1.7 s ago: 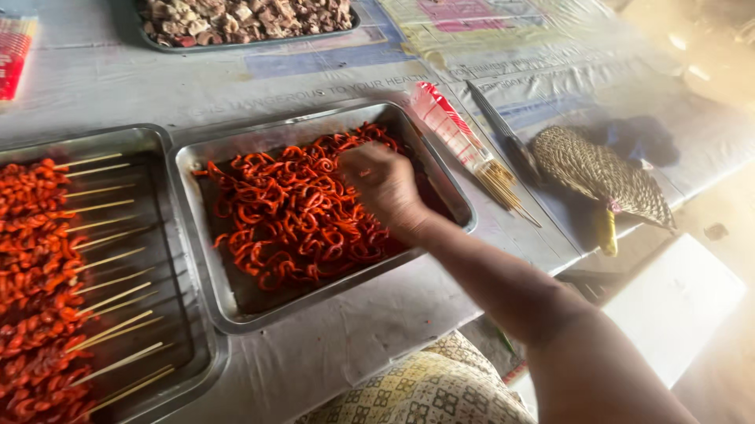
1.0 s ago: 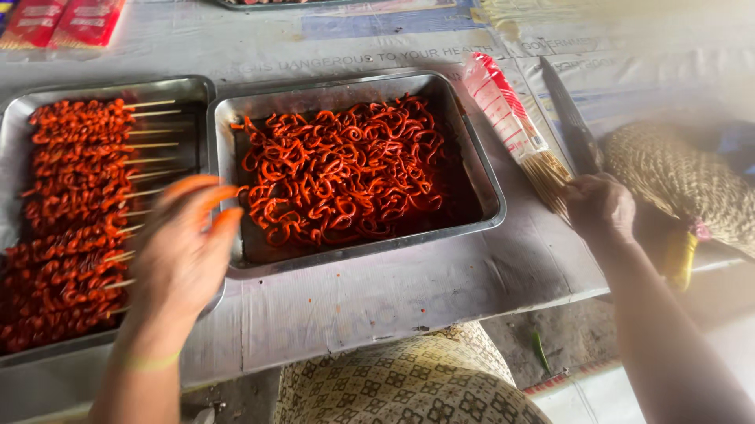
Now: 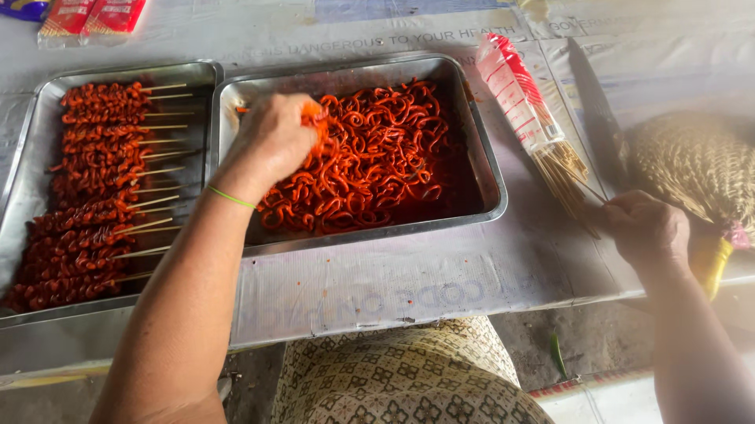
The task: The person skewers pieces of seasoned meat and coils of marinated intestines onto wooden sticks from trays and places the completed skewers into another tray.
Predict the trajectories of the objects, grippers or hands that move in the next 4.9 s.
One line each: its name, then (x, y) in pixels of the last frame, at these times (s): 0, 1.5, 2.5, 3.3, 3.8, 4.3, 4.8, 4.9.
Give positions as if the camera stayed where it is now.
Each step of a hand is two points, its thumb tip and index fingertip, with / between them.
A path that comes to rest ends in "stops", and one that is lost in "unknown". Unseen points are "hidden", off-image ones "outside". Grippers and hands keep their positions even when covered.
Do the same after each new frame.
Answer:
wooden skewer: (580, 181) (484, 88) (406, 119) (378, 156) (380, 156) (391, 146) (382, 156) (383, 156)
red marinated intestine strand: (314, 120) (326, 125) (339, 134) (335, 144) (343, 147) (355, 161) (340, 153) (341, 152)
left hand: (309, 130)/(315, 117) (320, 94)/(324, 88) (336, 127)/(336, 121) (322, 126)/(326, 116) (330, 130)/(335, 121) (354, 154)/(361, 149) (327, 135)/(334, 126) (329, 135)/(335, 126)
right hand: (599, 208)/(611, 205) (523, 133)/(515, 126) (442, 151)/(436, 150) (416, 175)/(411, 167) (416, 177)/(410, 173) (424, 171)/(418, 169) stops

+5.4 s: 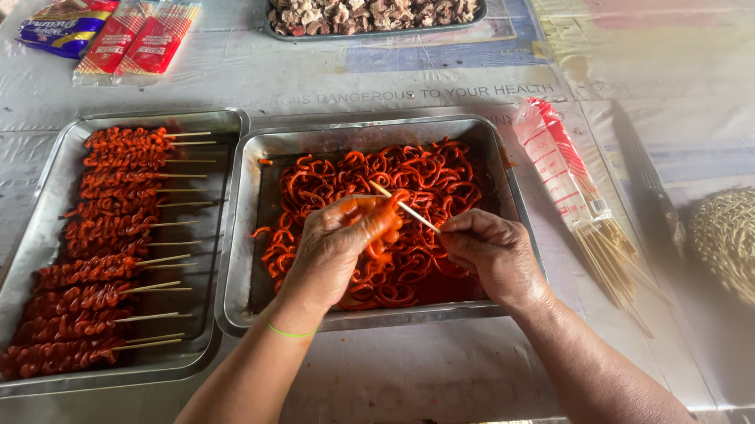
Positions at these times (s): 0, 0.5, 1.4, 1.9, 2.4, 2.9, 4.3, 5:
red marinated intestine strand: (387, 221) (375, 217) (379, 214) (382, 219) (384, 195) (377, 216) (378, 214) (384, 192)
left hand: (381, 214)/(389, 206) (357, 201)/(364, 194) (350, 196)/(355, 184) (373, 205)/(378, 194) (369, 214)/(366, 187) (345, 200)/(345, 186) (368, 209)/(368, 195) (361, 207)/(370, 192)
right hand: (448, 240)/(444, 233) (454, 237)/(455, 230) (449, 237)/(452, 231) (439, 240)/(446, 238) (454, 227)/(453, 225) (456, 234)/(455, 236) (451, 235)/(452, 234) (456, 226)/(452, 238)

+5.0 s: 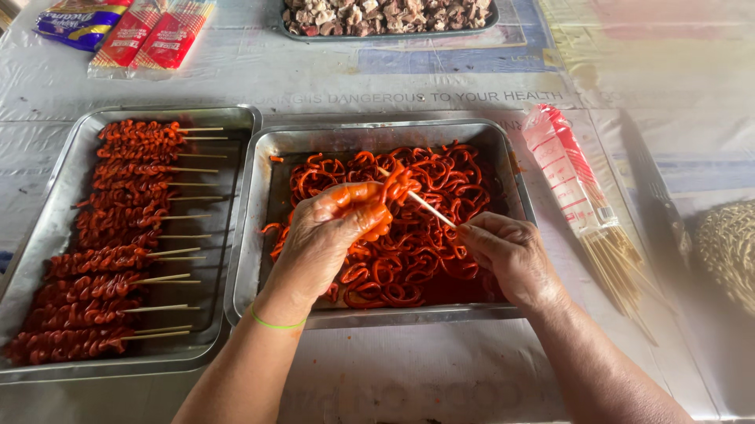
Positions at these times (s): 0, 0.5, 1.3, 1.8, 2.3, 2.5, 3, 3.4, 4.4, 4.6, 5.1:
wooden skewer: (423, 203) (419, 217) (418, 211) (421, 216) (419, 215) stops
red marinated intestine strand: (395, 192) (383, 207) (392, 198) (390, 208) (385, 206) stops
left hand: (373, 206)/(382, 192) (354, 193)/(360, 180) (376, 200)/(379, 186) (363, 196)/(367, 185) (358, 195)/(364, 183) (360, 195)/(367, 185) (366, 197)/(371, 184) (364, 195)/(372, 176) (362, 201)/(358, 181) (357, 197)/(354, 178) (351, 194)/(355, 181)
right hand: (465, 229)/(459, 241) (464, 236)/(466, 235) (460, 236)/(461, 238) (465, 236)/(471, 233) (464, 237)/(472, 236) (462, 239)/(469, 236) (452, 242)/(460, 241) (455, 238)/(460, 241) (466, 234)/(467, 238) (468, 233)/(470, 234) (462, 237)/(463, 243)

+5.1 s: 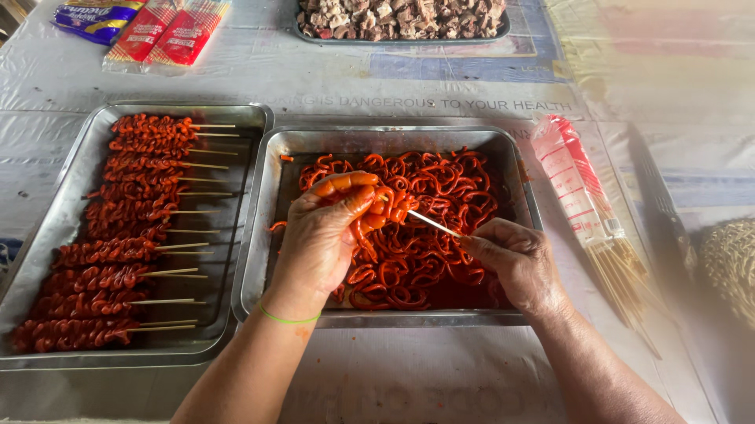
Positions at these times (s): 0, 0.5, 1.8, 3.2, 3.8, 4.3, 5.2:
wooden skewer: (422, 218) (415, 215) (431, 209) (420, 217) (431, 200) (422, 215) (422, 216)
red marinated intestine strand: (392, 207) (389, 200) (397, 196) (390, 205) (402, 184) (387, 204) (390, 203)
left hand: (361, 193)/(365, 180) (375, 192)/(380, 180) (364, 207)/(371, 179) (359, 194)/(365, 181) (372, 195)/(380, 184) (358, 187)/(363, 173) (360, 191)/(359, 177)

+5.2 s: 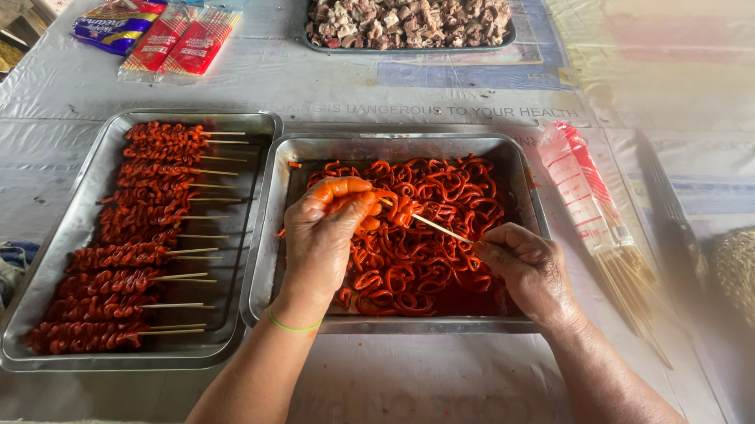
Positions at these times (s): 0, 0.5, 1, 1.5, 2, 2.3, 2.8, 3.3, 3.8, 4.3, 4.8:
wooden skewer: (428, 223) (428, 223) (420, 224) (436, 216) (433, 219) (431, 219) (442, 208) (435, 218) (431, 224) (430, 221) (418, 227)
red marinated intestine strand: (396, 210) (395, 209) (394, 208) (406, 208) (400, 208) (402, 207) (412, 194) (401, 208) (394, 215) stops
left hand: (367, 197)/(367, 184) (361, 197)/(368, 186) (378, 202)/(382, 193) (365, 195)/(376, 185) (369, 198)/(373, 186) (379, 203)/(382, 193) (376, 202)/(378, 189) (364, 203)/(372, 189) (365, 202)/(369, 192) (379, 206)/(382, 195) (372, 196)/(388, 184)
right hand: (480, 249)/(480, 248) (478, 248)/(476, 252) (466, 251)/(466, 251) (483, 241)/(484, 240) (482, 242)/(486, 240) (478, 246)/(483, 247) (487, 236)/(485, 229) (485, 242)/(491, 234) (481, 243)/(488, 235) (476, 245)/(485, 239) (465, 260)/(456, 258)

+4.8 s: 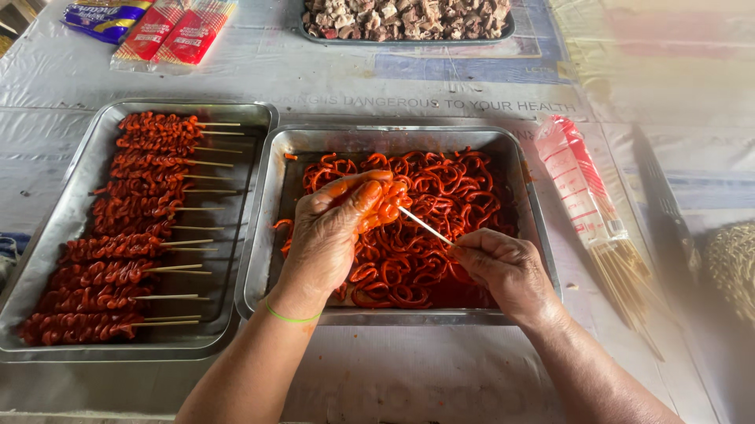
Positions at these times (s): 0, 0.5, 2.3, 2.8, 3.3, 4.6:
wooden skewer: (414, 218) (416, 222) (576, 115) (573, 109) (568, 111) (470, 149)
red marinated intestine strand: (387, 200) (400, 208) (574, 144) (572, 145) (566, 145) (495, 191)
red marinated intestine strand: hidden hidden (390, 135) (352, 112) (303, 83) (348, 179)
left hand: (367, 186)/(383, 173) (385, 200)/(397, 189) (394, 117)/(400, 107) unknown
right hand: (461, 251)/(452, 249) (455, 256)/(447, 252) (575, 170)/(571, 177) (574, 169)/(565, 177) (569, 171)/(563, 177) (512, 210)/(508, 214)

